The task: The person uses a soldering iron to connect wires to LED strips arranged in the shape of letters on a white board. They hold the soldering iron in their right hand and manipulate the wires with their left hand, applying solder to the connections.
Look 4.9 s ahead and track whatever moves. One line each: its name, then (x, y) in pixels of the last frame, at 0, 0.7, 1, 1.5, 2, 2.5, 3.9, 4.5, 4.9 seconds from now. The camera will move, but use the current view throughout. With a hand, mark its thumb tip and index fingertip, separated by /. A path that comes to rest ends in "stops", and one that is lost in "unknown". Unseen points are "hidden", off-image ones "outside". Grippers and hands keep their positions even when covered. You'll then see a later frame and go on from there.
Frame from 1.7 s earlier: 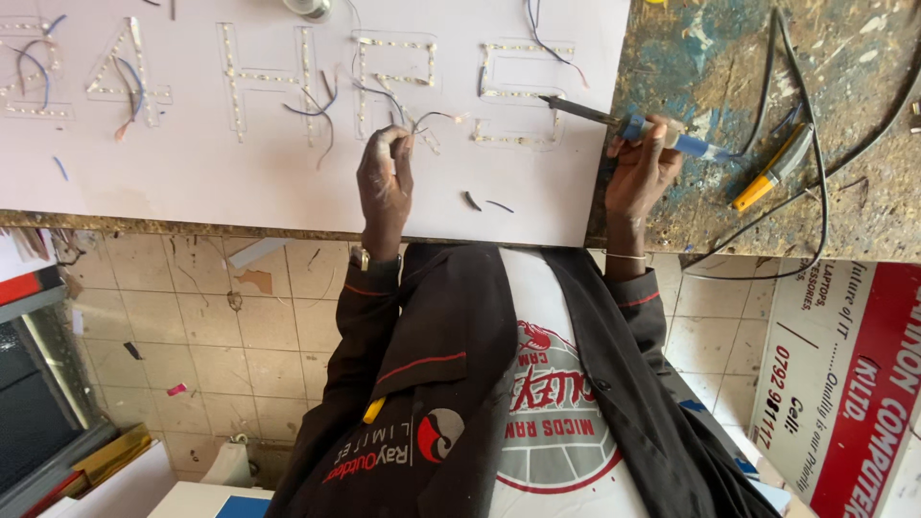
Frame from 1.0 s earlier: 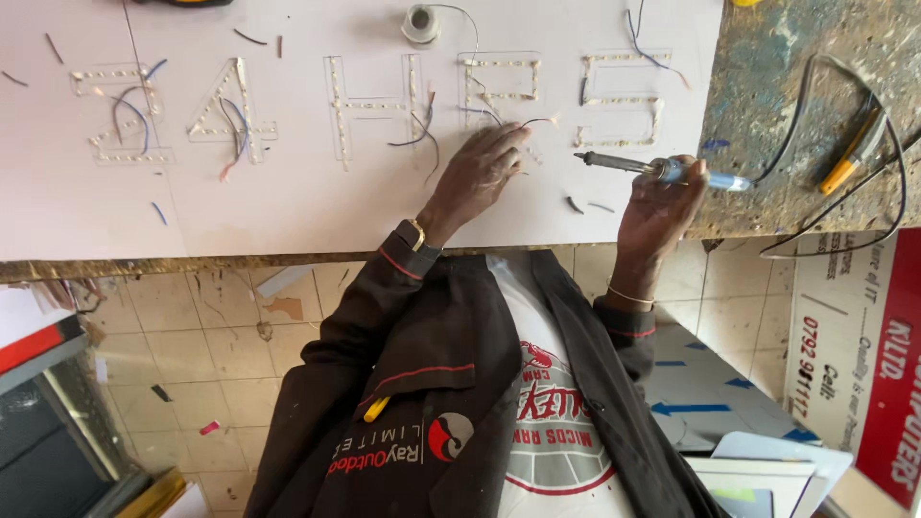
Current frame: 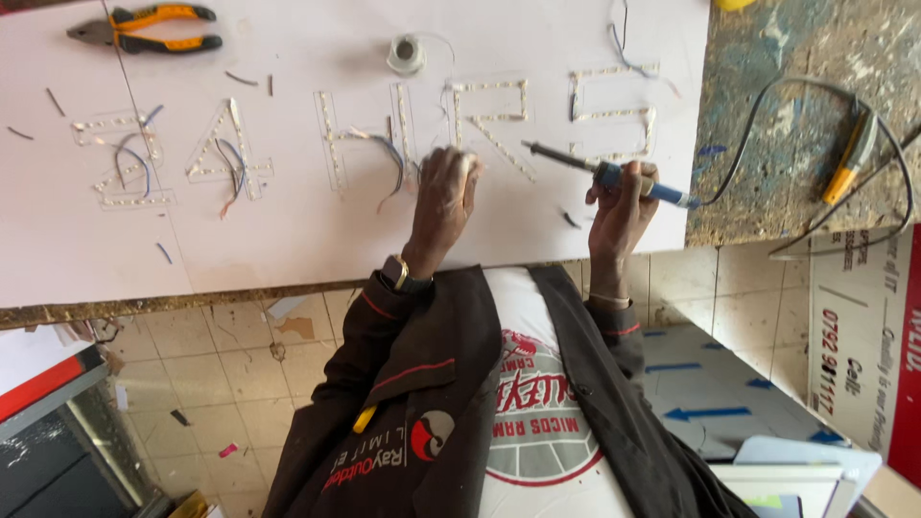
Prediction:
left hand: (480, 168)/(477, 165) (497, 163)/(493, 159) stops
right hand: (637, 163)/(628, 170) (614, 168)/(613, 179) stops

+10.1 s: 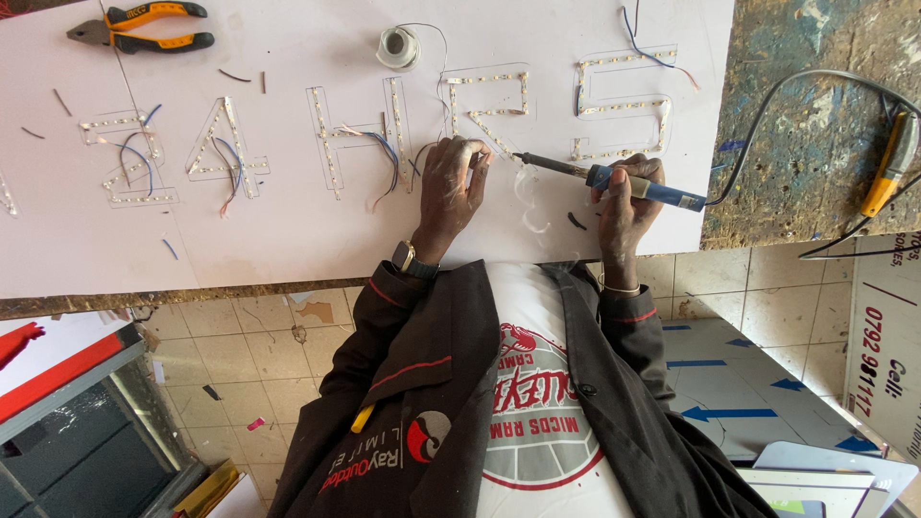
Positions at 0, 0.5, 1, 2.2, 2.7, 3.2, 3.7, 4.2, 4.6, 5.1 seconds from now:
blue soldering iron: (606, 178) (606, 177) (606, 178) (550, 200) (523, 234) (566, 255) (682, 166) (766, 159) (793, 154) (726, 123)
short black wire: (422, 148) (422, 148) (422, 148) (422, 148) (422, 148) (422, 148) (466, 163) (461, 169) (457, 173) (452, 178)
short black wire: (636, 13) (636, 13) (636, 13) (636, 13) (636, 13) (636, 13) (636, 13) (636, 13) (639, 41) (536, 179)
thin solder wire: (442, 75) (442, 75) (442, 74) (292, 118) (338, 132) stops
left hand: (491, 156)/(487, 153) (492, 155)/(488, 152) (491, 154)/(488, 153) (249, 181)/(239, 175) (358, 216)/(351, 208) (411, 179)/(394, 173) (443, 182)/(436, 187) (566, 59)/(590, 34) (612, 50)/(607, 57) (433, 185)/(429, 183)
right hand: (618, 171)/(620, 173) (618, 170)/(620, 173) (617, 168)/(619, 170) (577, 195)/(570, 199) (549, 235)/(536, 234) (598, 261)/(581, 257) (721, 160)/(698, 163) (803, 148)/(784, 152) (840, 143)/(810, 144) (767, 103)/(739, 116)

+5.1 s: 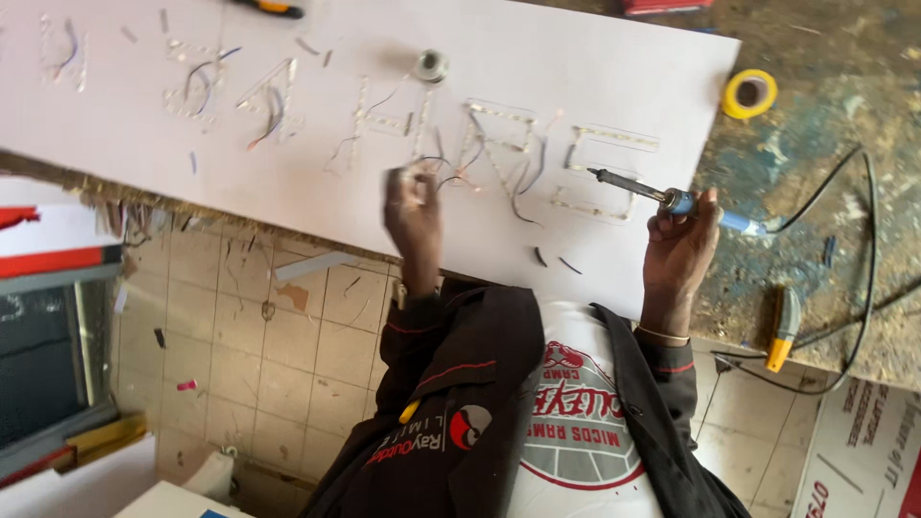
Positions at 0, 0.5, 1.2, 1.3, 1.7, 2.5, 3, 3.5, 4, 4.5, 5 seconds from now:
blue soldering iron: (679, 201) (654, 202) (649, 192) (653, 194) (632, 178) (572, 168) (564, 183) (541, 213) (513, 225) stops
short black wire: (514, 199) (514, 199) (514, 199) (517, 209) (512, 199) (527, 212) (533, 228) (419, 246) (410, 232) stops
left hand: (428, 170)/(425, 168) (343, 167)/(357, 169) (463, 207)/(467, 232) (523, 190)/(517, 193) (536, 195)/(529, 193) (548, 217)/(536, 214) (542, 230)/(540, 234) (420, 242)/(422, 247) (415, 236)/(409, 234) stops
right hand: (712, 192)/(691, 198) (689, 192)/(670, 197) (682, 183)/(661, 192) (684, 186)/(664, 194) (652, 189)/(654, 161) (551, 205)/(571, 202) (541, 219)/(560, 216) (560, 206)/(548, 202) (528, 218)/(522, 213) stops

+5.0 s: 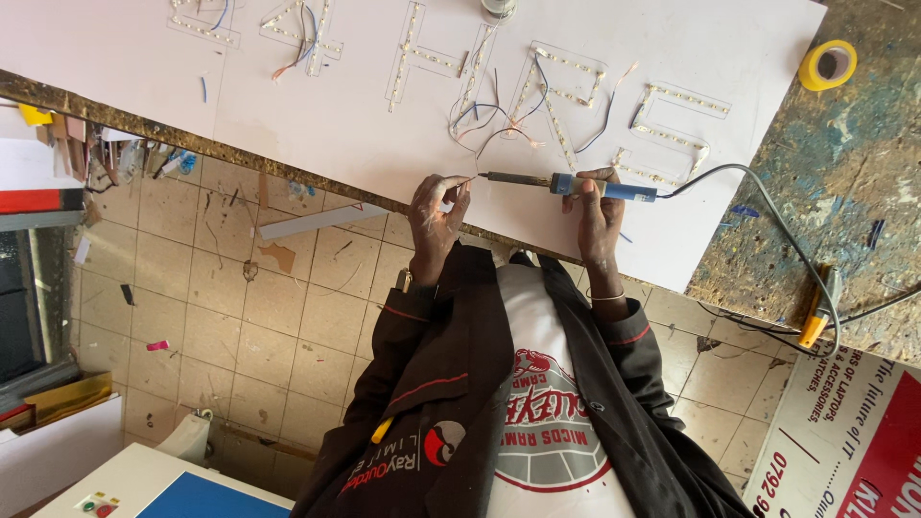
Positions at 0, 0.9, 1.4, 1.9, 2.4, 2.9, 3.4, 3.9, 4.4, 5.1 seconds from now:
blue soldering iron: (567, 184) (562, 185) (561, 185) (562, 185) (563, 184) (558, 185) (557, 183) (711, 200) (761, 231) (741, 219)
short black wire: (463, 180) (460, 177) (461, 177) (462, 178) (461, 177) (461, 178) (455, 175) (531, 195) (654, 176) (645, 172)
left hand: (468, 183)/(467, 180) (466, 181)/(465, 178) (465, 180)/(465, 178) (467, 181)/(465, 178) (460, 186)/(456, 182) (449, 187)/(446, 178) (464, 174)/(461, 172) (534, 201)/(539, 196) (657, 180)/(655, 176) (649, 171)/(647, 168)
right hand: (590, 181)/(581, 174) (582, 184)/(575, 174) (581, 185)/(572, 174) (583, 185)/(575, 174) (582, 185)/(575, 173) (575, 184)/(570, 174) (576, 187)/(571, 175) (751, 207)/(738, 203) (802, 230)/(773, 231) (778, 215)/(750, 218)

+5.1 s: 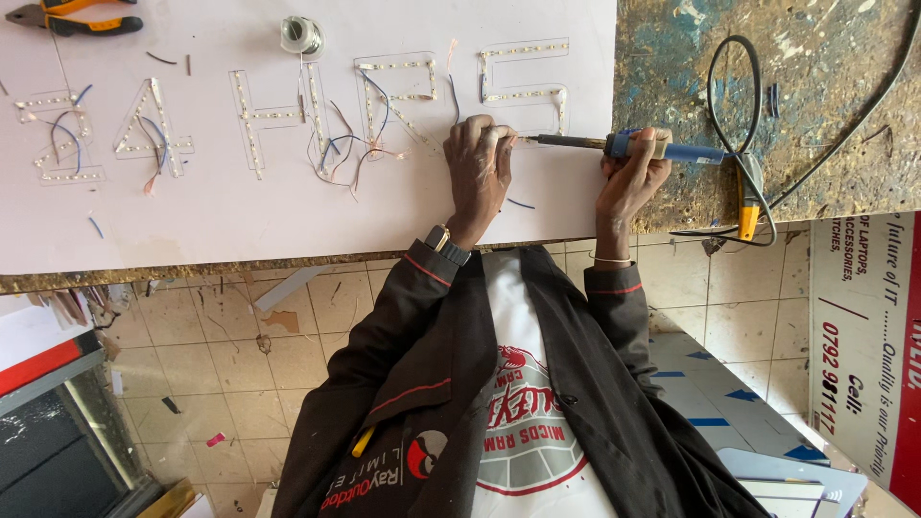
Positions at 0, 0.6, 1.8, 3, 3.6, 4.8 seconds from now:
short black wire: (514, 138) (513, 139) (513, 139) (520, 139) (519, 138) (471, 148)
left hand: (515, 137)/(511, 136) (513, 140)/(511, 138) (516, 140)/(512, 140) (516, 138)/(518, 135) (514, 142)/(517, 140) (433, 138)/(447, 135)
right hand: (654, 129)/(634, 140) (654, 129)/(633, 138) (652, 127)/(634, 138) (667, 128)/(645, 136) (670, 131)/(647, 137) (674, 133)/(655, 136)

